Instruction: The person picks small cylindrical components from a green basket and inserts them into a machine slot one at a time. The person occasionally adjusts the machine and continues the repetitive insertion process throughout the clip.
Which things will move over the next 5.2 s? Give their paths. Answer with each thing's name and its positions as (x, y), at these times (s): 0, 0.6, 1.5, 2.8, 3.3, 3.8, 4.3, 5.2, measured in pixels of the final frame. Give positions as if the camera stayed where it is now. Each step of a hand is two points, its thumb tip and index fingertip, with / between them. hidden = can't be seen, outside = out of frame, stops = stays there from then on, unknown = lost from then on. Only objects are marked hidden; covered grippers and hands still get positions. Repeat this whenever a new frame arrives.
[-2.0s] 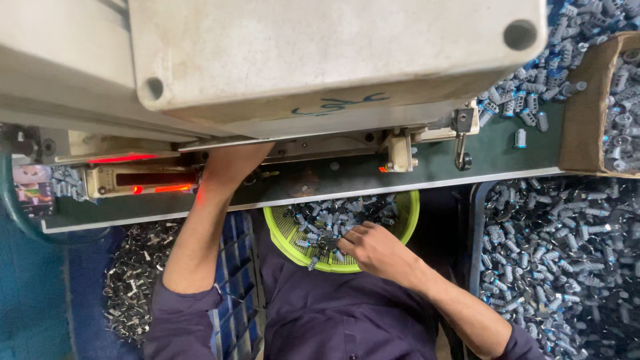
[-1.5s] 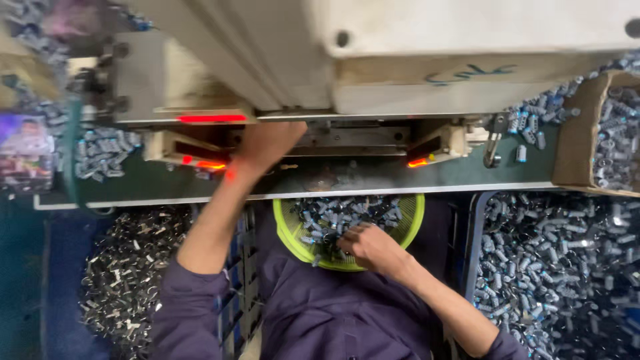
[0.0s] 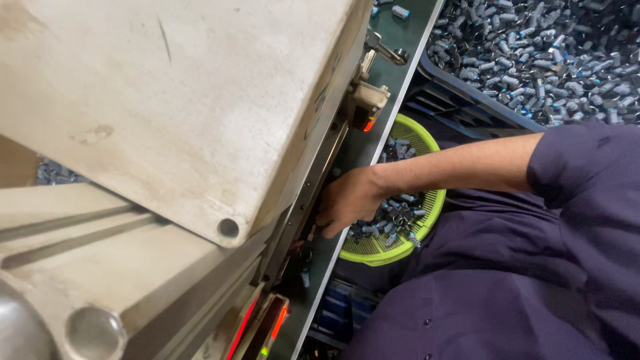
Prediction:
left hand: (82, 120)/(68, 119) (86, 133)/(76, 130) outside (251, 251)/(243, 236) (264, 248)/(253, 231) (266, 250)/(253, 233) (268, 251)/(257, 239) (265, 255)/(251, 246)
right hand: (365, 219)/(334, 229) (359, 222)/(331, 229) (355, 231)/(342, 229) (399, 201)/(391, 203) (406, 198)/(398, 204) (403, 194)/(396, 197) stops

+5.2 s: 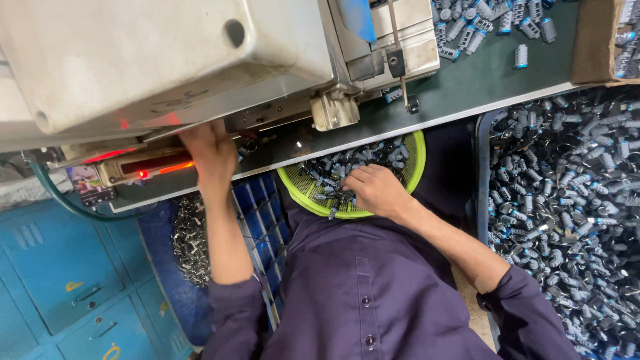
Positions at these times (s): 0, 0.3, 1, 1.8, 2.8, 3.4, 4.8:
left hand: (220, 125)/(215, 110) (259, 187)/(258, 190) (295, 206)/(292, 204) (101, 153)/(89, 160) (126, 142)/(80, 123) (244, 191)/(236, 192) (315, 194)/(310, 189)
right hand: (356, 188)/(348, 185) (357, 188)/(348, 186) (327, 188)/(316, 190) (355, 178)/(355, 164) (328, 167)/(327, 160) (329, 172)/(334, 163) (324, 192)/(326, 179)

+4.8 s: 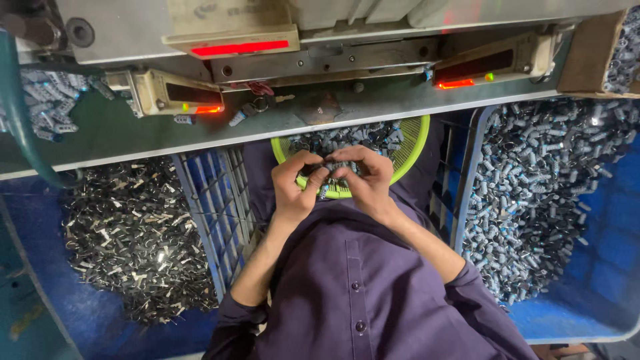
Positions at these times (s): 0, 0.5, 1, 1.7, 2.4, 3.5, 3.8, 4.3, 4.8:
grey cylindrical component with blue end: (331, 166) (344, 162) hidden hidden hidden hidden hidden hidden hidden
grey cylindrical component with blue end: hidden hidden hidden hidden hidden hidden hidden (325, 173) (339, 167)
left hand: (326, 168)/(320, 162) (324, 198)/(323, 191) (294, 122)/(272, 138) (282, 140)/(273, 164) (315, 166)/(306, 160) (336, 189)/(321, 183) (328, 183)/(321, 178) (312, 181)/(315, 165) (330, 178)/(329, 169)
right hand: (336, 167)/(341, 153) (348, 157)/(354, 152) (371, 77)/(378, 65) (359, 105)/(348, 106) (327, 162)/(325, 150) (345, 41)/(336, 36) (336, 51)/(327, 36) (330, 177)/(330, 159) (345, 160)/(345, 158)

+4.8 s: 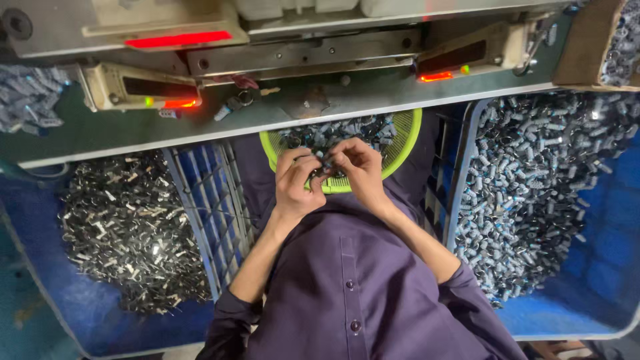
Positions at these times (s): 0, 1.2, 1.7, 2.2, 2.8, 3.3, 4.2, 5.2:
grey cylindrical component with blue end: (328, 160) (363, 146) (353, 96) hidden hidden hidden hidden hidden
grey cylindrical component with blue end: hidden hidden hidden hidden hidden (324, 162) (369, 86) hidden
left hand: (319, 171)/(317, 162) (302, 169)/(312, 171) (301, 184)/(285, 162) (309, 190)/(282, 175) (310, 182)/(291, 165) (318, 171)/(309, 160) (288, 171)/(285, 163) (278, 168)/(276, 170)
right hand: (335, 153)/(335, 151) (365, 148)/(369, 139) (357, 96)/(372, 84) (334, 25)/(317, 29) (331, 139)/(312, 138) (339, 162)/(333, 155) (374, 83)/(391, 83) (319, 176)/(321, 160)

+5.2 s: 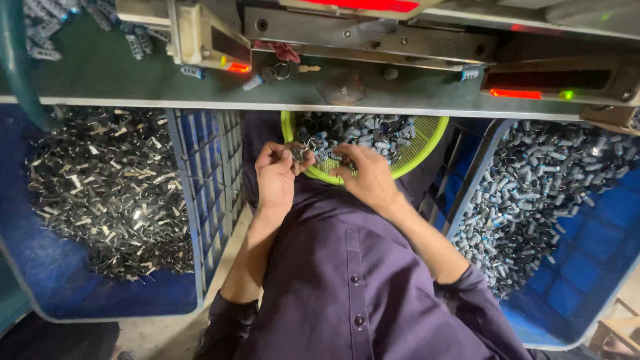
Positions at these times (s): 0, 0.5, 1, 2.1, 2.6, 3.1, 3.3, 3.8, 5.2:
grey cylindrical component with blue end: hidden hidden (338, 160) (396, 119) hidden hidden hidden hidden hidden
grey cylindrical component with blue end: hidden hidden hidden hidden hidden hidden (348, 159) (376, 148) hidden
left hand: (290, 150)/(288, 152) (319, 160)/(316, 147) (335, 159)/(329, 153) (326, 166)/(318, 158) (328, 167)/(320, 151) (326, 167)/(321, 157) (343, 164)/(338, 145) (335, 157)/(329, 143) unknown
right hand: (334, 167)/(339, 151) (355, 158)/(344, 149) (348, 160)/(347, 151) (399, 114)/(420, 112) (399, 9)/(388, 9) (348, 164)/(338, 158) (359, 157)/(354, 149) (385, 141)/(396, 146) (409, 9)/(404, 7)

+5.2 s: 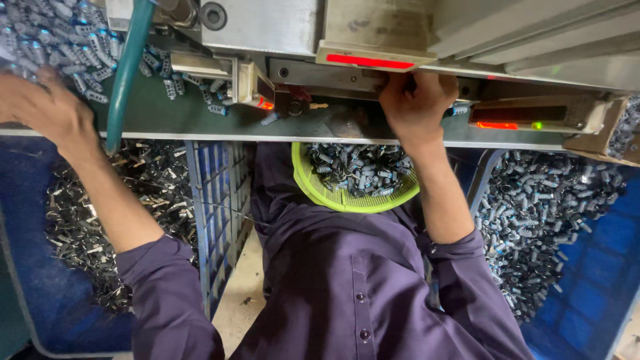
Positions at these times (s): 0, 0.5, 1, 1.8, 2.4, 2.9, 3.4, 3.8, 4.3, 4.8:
grey cylindrical component with blue end: hidden hidden (388, 193) (358, 170) (349, 163) (347, 178) (378, 171) (414, 139) (392, 47) hidden
right hand: (404, 60)/(400, 58) (399, 124)/(395, 126) (373, 186)/(374, 175) (354, 174)/(358, 166) (348, 168)/(349, 160) (343, 180)/(352, 172) (382, 172)/(388, 171) (412, 139)/(426, 129) (397, 44)/(395, 45) (337, 194)/(338, 174)

